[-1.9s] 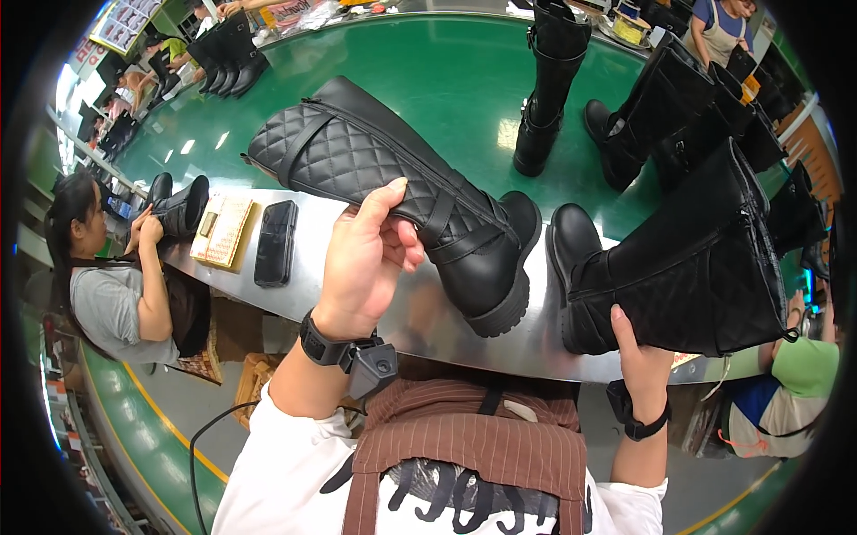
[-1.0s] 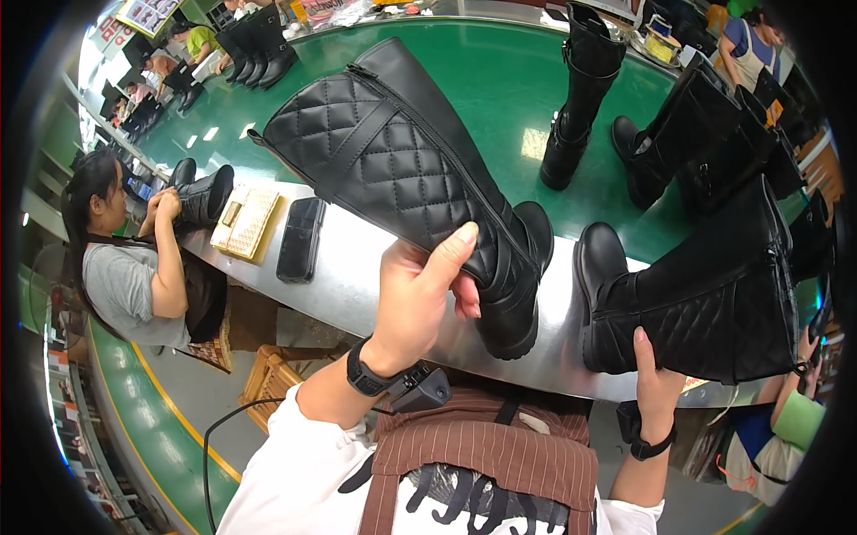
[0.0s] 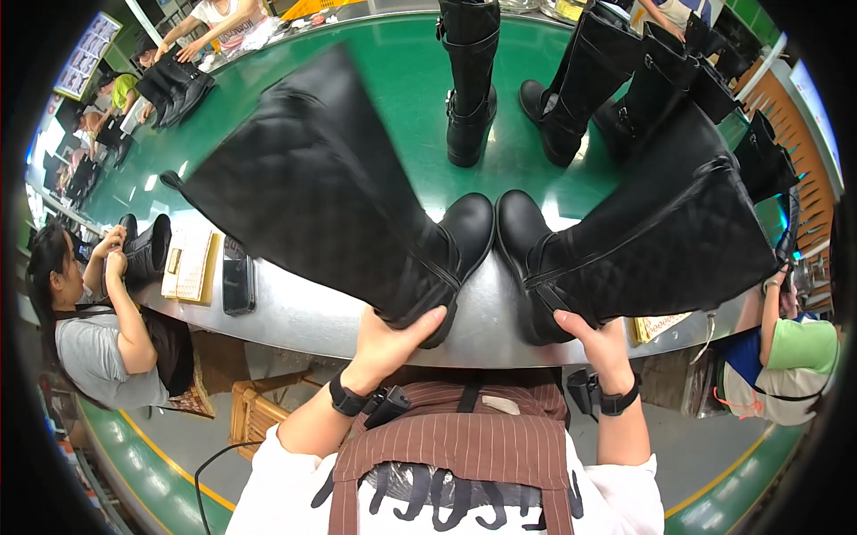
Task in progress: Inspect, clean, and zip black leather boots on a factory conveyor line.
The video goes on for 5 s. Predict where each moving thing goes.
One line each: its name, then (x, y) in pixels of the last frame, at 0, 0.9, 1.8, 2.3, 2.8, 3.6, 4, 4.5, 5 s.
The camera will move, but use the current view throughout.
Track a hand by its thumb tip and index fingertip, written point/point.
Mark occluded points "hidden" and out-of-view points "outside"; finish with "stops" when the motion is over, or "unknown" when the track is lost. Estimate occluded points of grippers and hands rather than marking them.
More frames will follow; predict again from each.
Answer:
black quilted leather boot: (355, 221) (387, 233) (390, 234) (359, 237) (371, 270) (589, 267) (406, 102) (440, 121) (450, 103)
black quilted leather boot: (636, 247) (611, 256) (608, 251) (658, 282) (489, 298) (743, 217) (599, 115) (598, 130) (588, 112)
left hand: (440, 312)/(426, 282) (422, 273)/(459, 250) (431, 279)/(465, 259) (385, 334)/(398, 279) (458, 267)/(467, 243) (451, 234)/(505, 239) (377, 232)/(439, 212) (377, 244)/(415, 216) (390, 242)/(412, 211)
right hand: (561, 315)/(562, 291) (585, 310)/(555, 294) (584, 307)/(555, 284) (628, 356)/(619, 305) (528, 323)/(572, 235) (620, 265)/(586, 240) (636, 272)/(589, 238) (633, 278)/(596, 246) (618, 271)/(583, 243)

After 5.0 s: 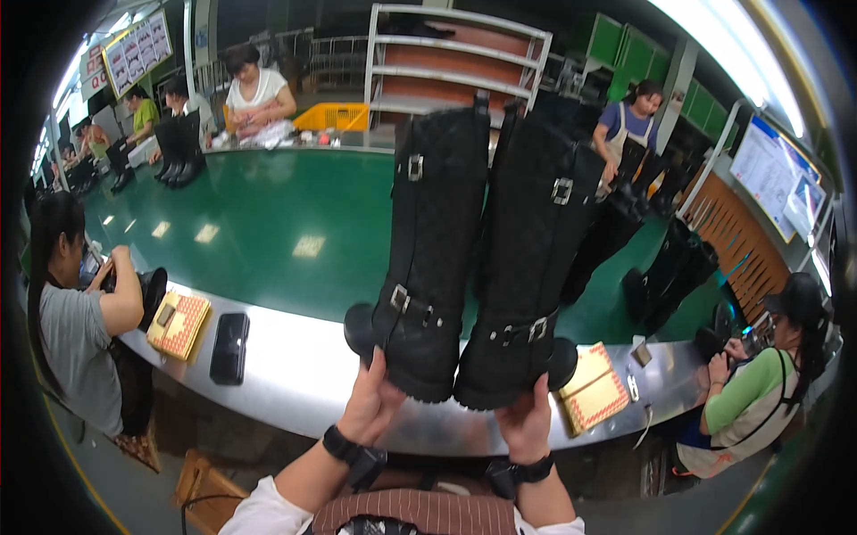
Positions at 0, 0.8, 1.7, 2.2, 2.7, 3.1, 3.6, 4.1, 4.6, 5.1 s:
black quilted leather boot: (428, 254) (518, 339) (553, 270) (519, 265) (519, 280) (526, 295) (524, 293) (521, 268) (479, 194) (480, 173)
black quilted leather boot: (525, 261) (590, 361) (506, 358) (502, 355) (494, 367) (490, 370) (489, 360) (480, 342) (448, 164) (454, 163)
black buckled leather boot: (429, 217) (429, 217) (429, 217) (429, 217) (429, 217) (429, 217) (421, 205) (355, 187) (299, 214) (298, 212)
black buckled leather boot: (482, 212) (482, 212) (482, 212) (482, 212) (482, 212) (482, 212) (482, 212) (328, 160) (265, 170) (258, 169)
left hand: (376, 348)/(392, 330) (410, 372)/(442, 371) (494, 373)/(466, 283) (487, 374)/(478, 308) (481, 384)/(476, 312) (416, 279)/(398, 247) (490, 247)/(449, 220) (343, 202)/(333, 202) (294, 233)/(283, 230) (284, 234)/(268, 230)
right hand: (546, 374)/(519, 358) (520, 428)/(525, 392) (498, 400)/(513, 348) (544, 365)/(578, 278) (543, 388)/(551, 355) (543, 389)/(550, 371) (558, 378)/(558, 357) (545, 344)/(558, 329) (501, 107)/(524, 114) (465, 148)/(472, 125)

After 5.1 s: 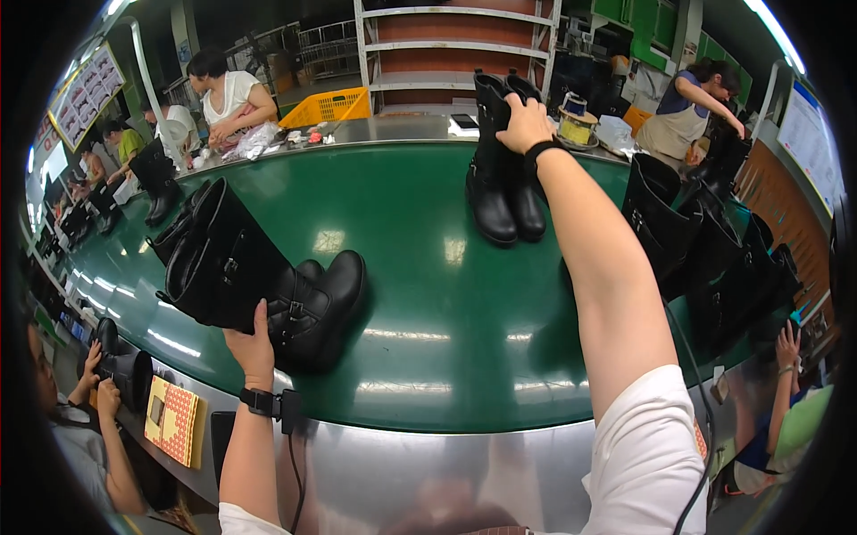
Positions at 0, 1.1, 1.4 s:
black quilted leather boot: (528, 174) (548, 169) (548, 169)
black quilted leather boot: (490, 163) (511, 172) (511, 172)
black buckled leather boot: (268, 284) (287, 250) (285, 260)
black buckled leather boot: (190, 238) (222, 230) (214, 259)
pair of tall black boots: (676, 234) (630, 255) (632, 259)
left hand: (262, 304)/(243, 299) (279, 285)/(255, 280) (329, 352)/(302, 315)
right hand: (501, 138)/(507, 105) (677, 254)/(675, 216) (668, 240)/(677, 212)

